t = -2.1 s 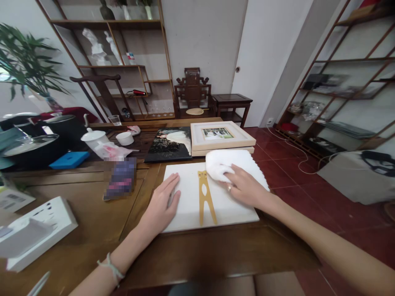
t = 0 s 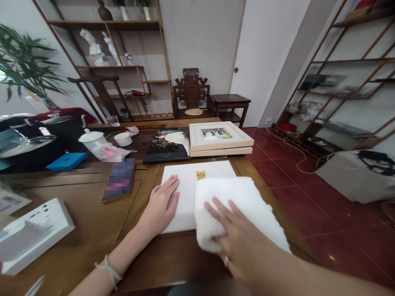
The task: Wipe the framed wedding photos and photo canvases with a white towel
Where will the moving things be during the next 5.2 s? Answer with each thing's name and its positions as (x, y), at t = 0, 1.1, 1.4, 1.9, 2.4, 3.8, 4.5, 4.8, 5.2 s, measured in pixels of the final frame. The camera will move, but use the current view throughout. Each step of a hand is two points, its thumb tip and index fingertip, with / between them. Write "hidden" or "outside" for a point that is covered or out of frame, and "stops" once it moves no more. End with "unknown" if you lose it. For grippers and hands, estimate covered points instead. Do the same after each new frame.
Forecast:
white towel: (235, 214) (221, 226) (212, 178) (218, 217) (212, 174) (255, 224) (237, 182) (245, 203) (235, 176)
right hand: (216, 252)/(211, 240) (206, 280)/(202, 265) (196, 198)/(191, 195) (196, 264)/(197, 253) (194, 191)/(189, 186) (262, 265)/(248, 269) (231, 206)/(223, 209) (248, 232)/(239, 234) (219, 175)/(225, 186)

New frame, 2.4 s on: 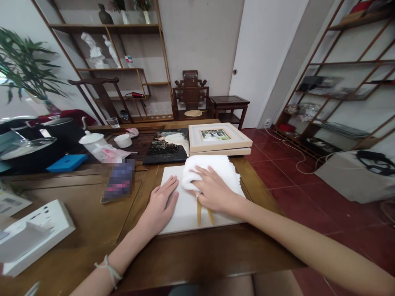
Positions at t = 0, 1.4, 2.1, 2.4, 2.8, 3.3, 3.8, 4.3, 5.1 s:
white towel: (211, 175) (253, 224) (236, 182) (243, 203) (233, 176) (214, 169) (218, 170) (187, 169) (202, 199)
left hand: (178, 192)/(181, 181) (178, 194)/(182, 185) (178, 194)/(182, 185) (178, 194)/(182, 184) (178, 193)/(181, 184) (178, 193)/(182, 185) (178, 193)/(182, 185) (177, 193)/(184, 184) (169, 185)/(170, 173)
right hand: (193, 191)/(188, 187) (260, 263)/(246, 268) (229, 206)/(222, 209) (246, 231)/(238, 233) (217, 175)/(224, 186) (198, 171)/(205, 180) (199, 166)/(206, 173) (169, 172)/(175, 174) (189, 236)/(187, 228)

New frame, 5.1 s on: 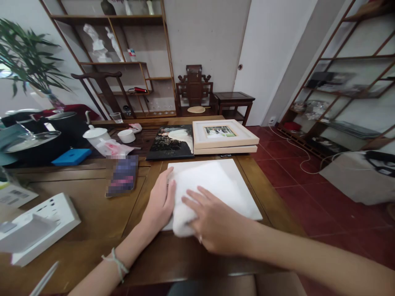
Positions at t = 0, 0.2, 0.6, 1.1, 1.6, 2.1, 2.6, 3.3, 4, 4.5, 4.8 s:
white towel: (207, 196) (214, 206) (213, 167) (223, 210) (229, 173) (239, 205) (239, 164) (241, 179) (251, 209) (232, 174) (228, 179)
left hand: (173, 181)/(174, 169) (176, 183)/(179, 174) (181, 187)/(184, 180) stops
right hand: (194, 233)/(191, 225) (200, 246)/(195, 235) (199, 182)/(192, 178) (211, 247)/(205, 237) (216, 189)/(210, 186) (237, 237)/(224, 233) (233, 179)/(224, 178) (248, 203)/(231, 201) (267, 238)/(246, 242) (215, 186)/(211, 187) (215, 203)/(208, 199)

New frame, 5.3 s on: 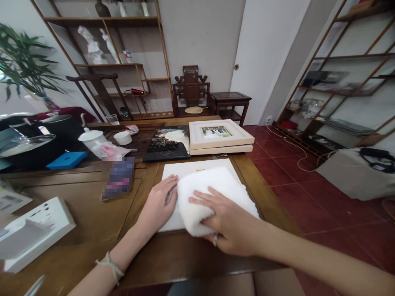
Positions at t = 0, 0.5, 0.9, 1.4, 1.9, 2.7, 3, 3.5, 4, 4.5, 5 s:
white towel: (214, 200) (208, 167) (215, 210) (207, 165) (213, 212) (203, 218) (210, 182) (191, 168) (237, 171) (231, 171) (236, 182)
left hand: (177, 190)/(181, 182) (178, 190)/(182, 182) (175, 192)/(182, 182) (177, 189)/(182, 182) (176, 190)/(181, 182) (167, 182)/(170, 167) (175, 185)/(180, 179) (178, 188)/(183, 181) (178, 190)/(180, 181) stops
right hand: (204, 237)/(196, 228) (193, 183)/(189, 182) (202, 251)/(196, 240) (196, 183)/(189, 180) (199, 252)/(192, 240) (189, 265)/(186, 250) (202, 211)/(195, 204) (179, 176)/(176, 174) (228, 189)/(225, 186) (218, 189)/(218, 188) (230, 207)/(221, 206)

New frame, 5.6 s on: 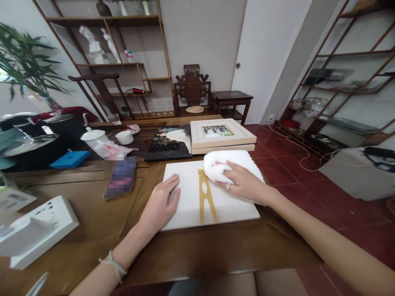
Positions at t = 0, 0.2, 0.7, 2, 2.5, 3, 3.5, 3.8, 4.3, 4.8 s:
white towel: (232, 169) (232, 166) (243, 206) (231, 167) (233, 203) (222, 163) (224, 211) (219, 169) (214, 217) (210, 169)
left hand: (180, 189)/(182, 180) (180, 189)/(181, 180) (180, 190)/(182, 180) (188, 197)/(180, 180) (188, 197)/(181, 180) (188, 197)/(182, 180) (181, 193)/(182, 180) (182, 193)/(182, 180) (176, 190)/(182, 180) (177, 189)/(182, 180)
right hand: (218, 182)/(215, 181) (217, 178)/(214, 177) (221, 220)/(220, 219) (228, 185)/(219, 184) (241, 232)/(226, 233) (215, 178)/(207, 175) (230, 248)/(214, 245) (211, 188)/(203, 185) (202, 258)/(197, 249) (195, 185)/(187, 181)

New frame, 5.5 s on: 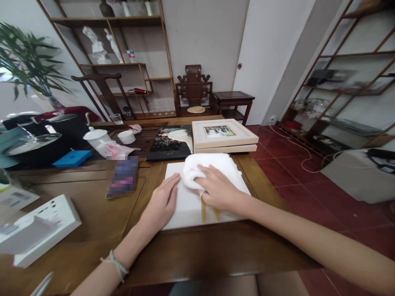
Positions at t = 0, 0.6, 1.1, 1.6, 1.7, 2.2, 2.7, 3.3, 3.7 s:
white towel: (213, 175) (214, 207) (198, 165) (236, 166) (241, 172) (235, 175) (246, 198) (232, 171) (250, 209)
right hand: (199, 196)/(190, 190) (207, 244)/(199, 239) (181, 176)/(181, 177) (226, 175)/(220, 176) (234, 189)/(226, 188) (229, 196)/(229, 196) (252, 229)/(237, 233) (219, 190)/(218, 188) (256, 241)/(235, 243)

